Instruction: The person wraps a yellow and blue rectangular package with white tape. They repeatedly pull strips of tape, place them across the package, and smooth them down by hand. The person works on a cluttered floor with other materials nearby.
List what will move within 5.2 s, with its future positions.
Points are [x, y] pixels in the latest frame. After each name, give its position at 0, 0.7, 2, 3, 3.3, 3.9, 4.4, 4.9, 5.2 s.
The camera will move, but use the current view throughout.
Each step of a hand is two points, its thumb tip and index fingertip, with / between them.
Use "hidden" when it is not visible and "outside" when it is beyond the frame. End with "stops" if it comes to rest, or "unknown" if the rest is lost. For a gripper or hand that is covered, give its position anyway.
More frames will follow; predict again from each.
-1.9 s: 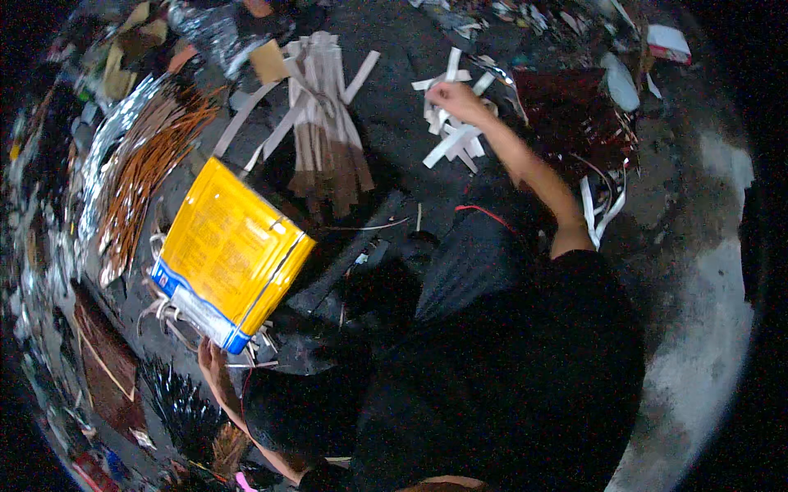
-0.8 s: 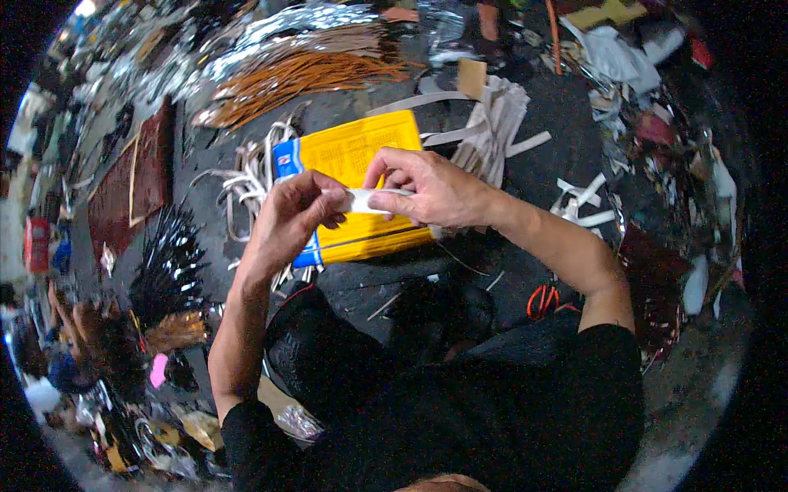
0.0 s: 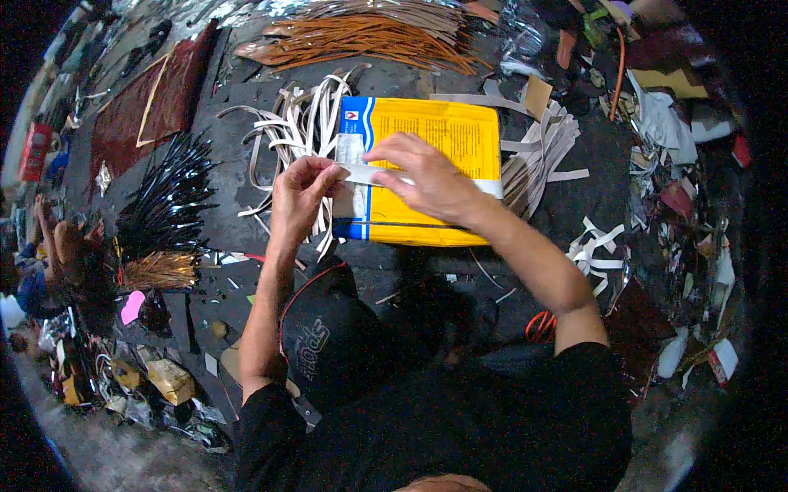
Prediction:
white strip: [483, 187] [459, 182] [452, 189] [444, 184] [385, 181] [377, 181] [339, 171] [335, 174] [323, 174]
left hand: [335, 168]/[336, 169] [336, 165]/[338, 170] [322, 173]/[326, 176] [323, 171]/[328, 178] [311, 171]/[316, 177] [329, 169]/[333, 178] [314, 165]/[323, 173] [319, 174]/[325, 181] [312, 176]/[316, 183]
right hand: [379, 179]/[378, 163] [366, 172]/[355, 164] [356, 179]/[351, 168] stops

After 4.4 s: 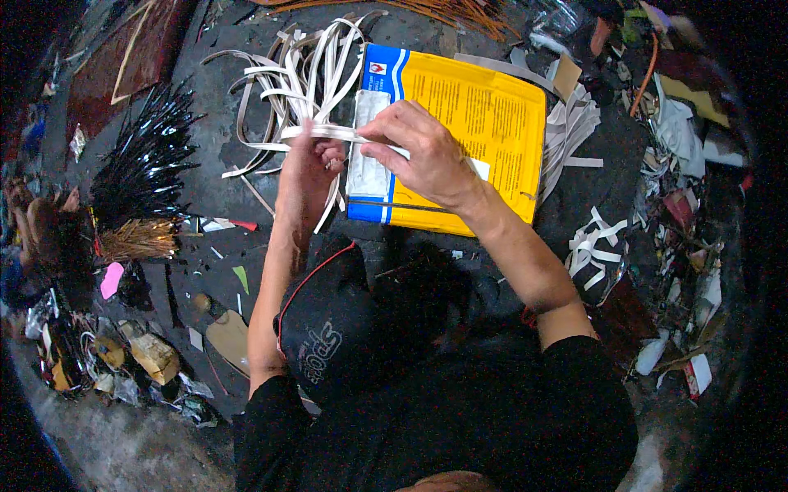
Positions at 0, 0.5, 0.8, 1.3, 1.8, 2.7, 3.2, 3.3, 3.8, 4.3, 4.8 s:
white strip: [351, 135] [343, 137] [328, 136] [319, 137] [308, 136] [296, 143] [287, 139] [289, 139] [290, 137] [297, 133] hidden
left hand: [318, 124]/[328, 135] [322, 134]/[327, 142] [312, 135]/[316, 143] [301, 136]/[305, 143] [283, 136]/[285, 145] [255, 142]/[265, 149] [354, 137]/[349, 142] [354, 137]/[348, 142] [358, 142]/[344, 143] [276, 120]/[281, 108] [251, 126]/[254, 109]
right hand: [370, 149]/[369, 135] [375, 150]/[375, 139] [373, 144]/[373, 137] [381, 145]/[379, 139] [382, 154]/[391, 144] [363, 153]/[367, 144] [392, 155]/[386, 140] [395, 168]/[383, 151] [389, 164]/[378, 145] [395, 173]/[387, 134] [613, 215]/[613, 215]

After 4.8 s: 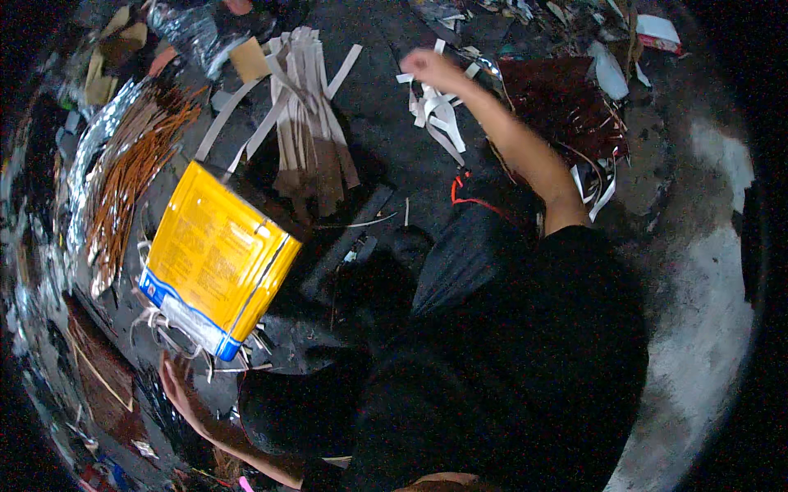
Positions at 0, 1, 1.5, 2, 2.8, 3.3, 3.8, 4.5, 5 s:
white strip: hidden [218, 222] [219, 270] [231, 248] [226, 266] [223, 265] [220, 268] [231, 253] [222, 265]
left hand: [167, 373]/[162, 360] [207, 321]/[208, 311] [183, 334]/[187, 335] [185, 329]/[188, 327] [182, 326]/[190, 327] [186, 327]/[192, 325] [185, 327]/[193, 323] [192, 326]/[197, 324] [179, 345]/[187, 323]
right hand: [390, 69]/[394, 67] [225, 203]/[231, 188] [213, 239]/[210, 228] [186, 315]/[180, 314] [199, 328]/[186, 325] stops

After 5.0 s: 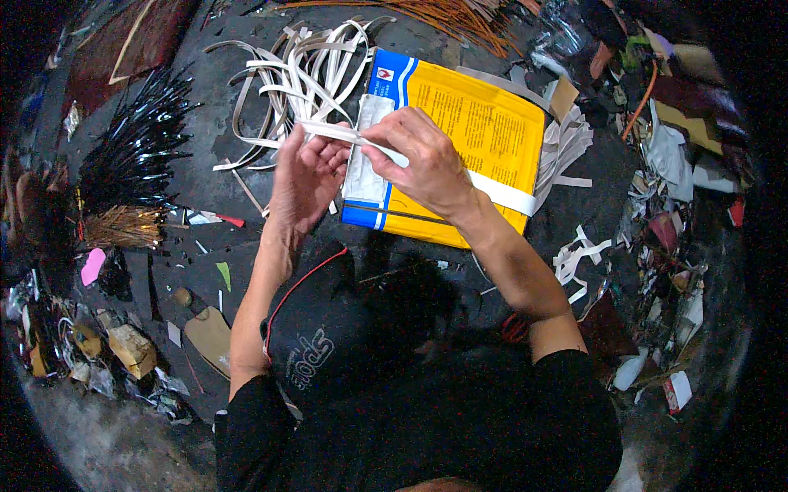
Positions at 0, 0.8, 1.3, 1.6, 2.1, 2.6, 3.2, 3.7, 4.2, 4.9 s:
white strip: [478, 182] [400, 164] [399, 164] [353, 146] [350, 144] [330, 142] [316, 140] [293, 137] [289, 135] [277, 114]
left hand: [306, 128]/[338, 129] [302, 130]/[308, 135] [328, 136]/[333, 146] [309, 135]/[312, 141] [337, 135]/[343, 151] [317, 138]/[323, 149] [294, 136]/[301, 147] [243, 126]/[270, 133] [352, 135]/[345, 141] [292, 122]/[296, 115]
right hand: [372, 153]/[377, 139] [370, 160]/[370, 146] [371, 159]/[372, 145] [374, 161]/[373, 148] [375, 158]/[376, 146] [371, 156]/[371, 145] [372, 156]/[374, 146] [376, 157]/[368, 142] [385, 167]/[375, 147] [367, 182]/[369, 145]

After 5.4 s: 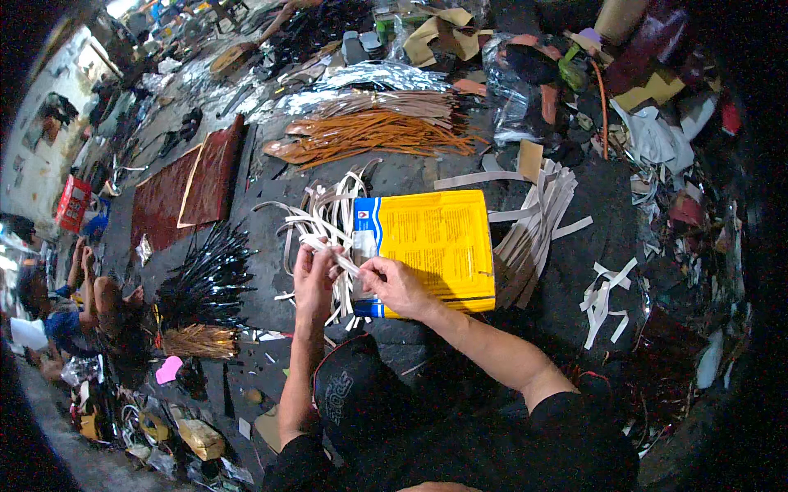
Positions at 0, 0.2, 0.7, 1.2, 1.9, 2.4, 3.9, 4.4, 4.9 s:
white strip: [318, 244] [321, 208] hidden hidden hidden hidden hidden hidden hidden
white strip: hidden hidden hidden [596, 303] [519, 255] [440, 264] [445, 264] [446, 261] [455, 265]
left hand: [321, 248]/[321, 239] [324, 211]/[318, 196] [320, 249]/[321, 239] [322, 255]/[323, 243] [447, 289]/[442, 285] [359, 269]/[356, 269] [347, 260]/[353, 265] [352, 259]/[358, 263] [344, 261]/[349, 264]
right hand: [360, 274]/[361, 275] [378, 263]/[380, 262] [617, 275]/[617, 275] [598, 314]/[601, 318] [542, 248]/[536, 238] [531, 245]/[534, 238] [369, 272]/[369, 262] [371, 266]/[366, 256] [375, 265]/[370, 257]

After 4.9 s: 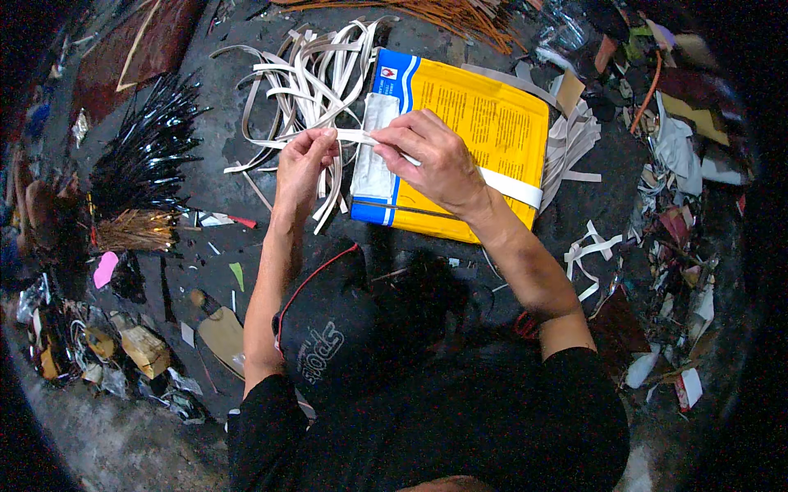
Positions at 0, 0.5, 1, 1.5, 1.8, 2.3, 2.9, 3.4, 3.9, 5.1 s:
white strip: [490, 180] [486, 179] [479, 177] [408, 157] [363, 142] [354, 141] [339, 140] [328, 142] [311, 144] [289, 139]
left hand: [331, 132]/[336, 137] [322, 129]/[336, 132] [331, 136]/[335, 142] [342, 132]/[348, 138] [323, 134]/[326, 142] [341, 133]/[349, 147] [321, 136]/[325, 147] [305, 140]/[309, 146] [290, 142]/[295, 148] [361, 143]/[352, 145]
right hand: [386, 150]/[382, 137] [377, 150]/[376, 135] [378, 155]/[375, 139] [378, 150]/[375, 137] [378, 151]/[376, 140] [376, 156]/[377, 145] [387, 155]/[385, 146] [390, 154]/[389, 147] [382, 154]/[383, 148] [385, 171]/[380, 140]

